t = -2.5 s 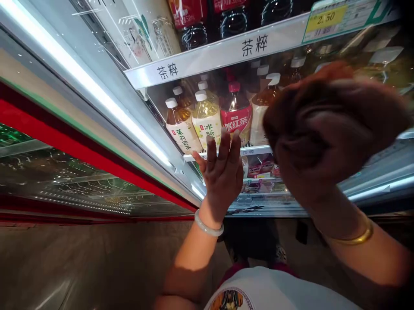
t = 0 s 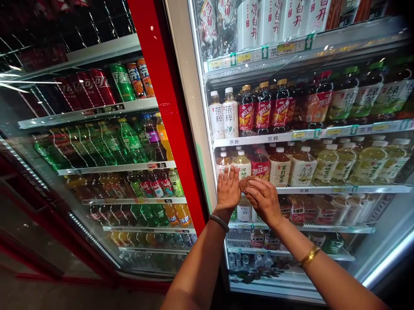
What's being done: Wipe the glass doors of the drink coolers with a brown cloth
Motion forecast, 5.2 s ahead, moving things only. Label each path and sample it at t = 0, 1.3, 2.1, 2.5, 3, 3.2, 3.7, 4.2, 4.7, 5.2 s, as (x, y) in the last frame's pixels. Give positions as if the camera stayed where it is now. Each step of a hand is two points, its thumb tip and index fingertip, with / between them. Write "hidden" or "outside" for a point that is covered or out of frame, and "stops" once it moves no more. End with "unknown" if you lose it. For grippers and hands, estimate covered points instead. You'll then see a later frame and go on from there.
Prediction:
brown cloth: (248, 185) (236, 185) (239, 186) (245, 179) (232, 195) (234, 182) (236, 189) (240, 196) (240, 188) (262, 184)
left hand: (236, 183)/(237, 169) (229, 184)/(230, 172) (230, 185)/(230, 171) (230, 186)/(232, 174) (224, 199)/(224, 185) (222, 199)/(223, 186) (228, 199)/(227, 188) (229, 199)/(227, 189) (228, 198)/(227, 188) (238, 198)/(235, 188)
right hand: (247, 190)/(245, 186) (238, 187)/(237, 183) (237, 188)/(236, 185) (241, 182)/(241, 180) (233, 196)/(231, 195) (234, 188)/(233, 185) (230, 193)/(230, 190) (237, 199)/(237, 196) (241, 193)/(240, 191) (260, 194)/(260, 191)

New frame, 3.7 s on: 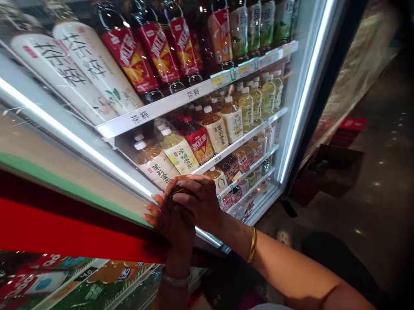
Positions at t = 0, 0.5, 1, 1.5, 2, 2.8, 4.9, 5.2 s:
brown cloth: (180, 190) (192, 196) (185, 186) (210, 162) (213, 182) (220, 175) (247, 153) (256, 148)
left hand: (179, 207)/(167, 198) (181, 206)/(168, 198) (180, 205)/(167, 197) (192, 194)/(183, 184) (194, 194)/(186, 185) (192, 195)/(187, 185) (241, 169)/(237, 155) (243, 163)/(244, 147)
right hand: (175, 204)/(172, 199) (189, 202)/(187, 199) (190, 192)/(187, 191) (214, 176)/(212, 173) (210, 191)/(208, 192) (218, 184)/(218, 184) (255, 159)/(255, 159) (262, 154)/(262, 153)

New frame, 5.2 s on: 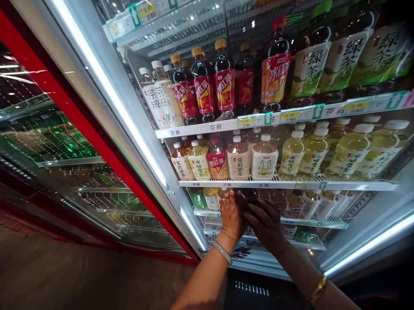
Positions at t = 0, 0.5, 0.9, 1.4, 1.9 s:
brown cloth: (249, 203) (266, 200) (268, 204) (280, 198) (303, 200)
left hand: (238, 205)/(238, 194) (253, 208)/(255, 194) (252, 207)/(253, 193) (256, 207)/(261, 194) (262, 209)/(265, 195)
right hand: (252, 214)/(247, 213) (262, 210)/(262, 209) (261, 213)/(260, 212) (275, 209)/(278, 210) (286, 209)/(296, 210)

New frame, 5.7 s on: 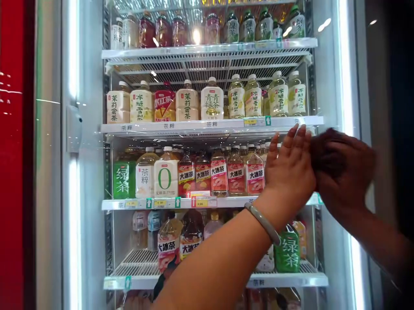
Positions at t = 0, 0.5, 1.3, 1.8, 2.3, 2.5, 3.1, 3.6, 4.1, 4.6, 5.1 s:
brown cloth: (329, 152) (285, 126) (267, 131) (251, 139) (193, 149) (178, 124) (136, 160) (127, 156) (95, 154) (76, 158) (88, 169)
left hand: (301, 159)/(303, 133) (272, 143)/(272, 118) (249, 140)/(248, 114) (211, 152)/(211, 126) (172, 154)/(171, 127) (168, 154)/(165, 127) (131, 155)/(131, 128) (110, 165)/(118, 139) (81, 173)/(91, 148) (68, 175)/(60, 150) (72, 199)/(74, 172)
right hand: (314, 157)/(322, 137) (290, 140)/(282, 122) (268, 150)/(261, 127) (249, 152)/(239, 134) (192, 160)/(183, 148) (177, 139)/(174, 119) (137, 169)/(129, 157) (124, 165)/(118, 153) (93, 167)/(88, 157) (63, 169)/(65, 158) (82, 189)/(73, 177)

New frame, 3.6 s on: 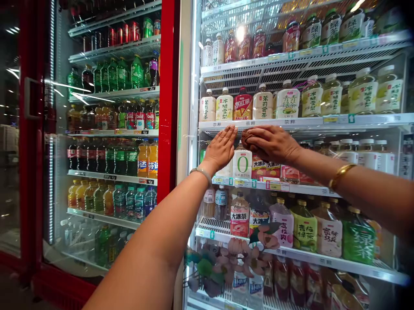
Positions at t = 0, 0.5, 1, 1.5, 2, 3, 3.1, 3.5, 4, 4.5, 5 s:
brown cloth: (251, 139) (231, 137) (217, 139) (223, 147) (231, 152) (272, 158) (262, 166) (295, 154) (322, 153) (341, 158) (374, 172)
left hand: (233, 145)/(237, 128) (212, 150)/(217, 134) (200, 151)/(197, 135) (203, 165)/(205, 149) (209, 173)/(207, 156) (240, 172)/(231, 156) (245, 175)/(238, 158) (272, 173)/(270, 154) (289, 179)/(285, 158) (312, 185)/(303, 165) (352, 189)/(346, 167)
right hand: (249, 145)/(243, 137) (230, 145)/(223, 139) (213, 145)/(209, 139) (220, 158)/(213, 151) (230, 164)/(225, 154) (269, 173)/(268, 163) (264, 179)/(261, 171) (292, 168)/(291, 158) (315, 167)/(318, 154) (339, 176)/(342, 163) (374, 187)/(381, 173)

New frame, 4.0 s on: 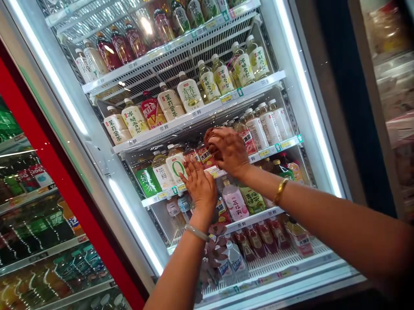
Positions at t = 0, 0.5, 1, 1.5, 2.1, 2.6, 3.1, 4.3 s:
brown cloth: (213, 142) (226, 142) (252, 142) (277, 147) (318, 129) (331, 138) (329, 144) (291, 163)
left hand: (205, 174)/(192, 158) (223, 171)/(211, 156) (250, 160)/(241, 143) (266, 162)/(258, 144) (283, 164)/(278, 145) (289, 165)/(290, 145) (292, 166)/(293, 147) (273, 169)/(270, 151)
right hand: (215, 157)/(210, 146) (232, 157)/(227, 146) (258, 154)/(254, 142) (281, 154)/(275, 147) (313, 140)/(316, 125) (317, 148)/(328, 133) (316, 152)/(328, 139) (297, 168)/(290, 153)

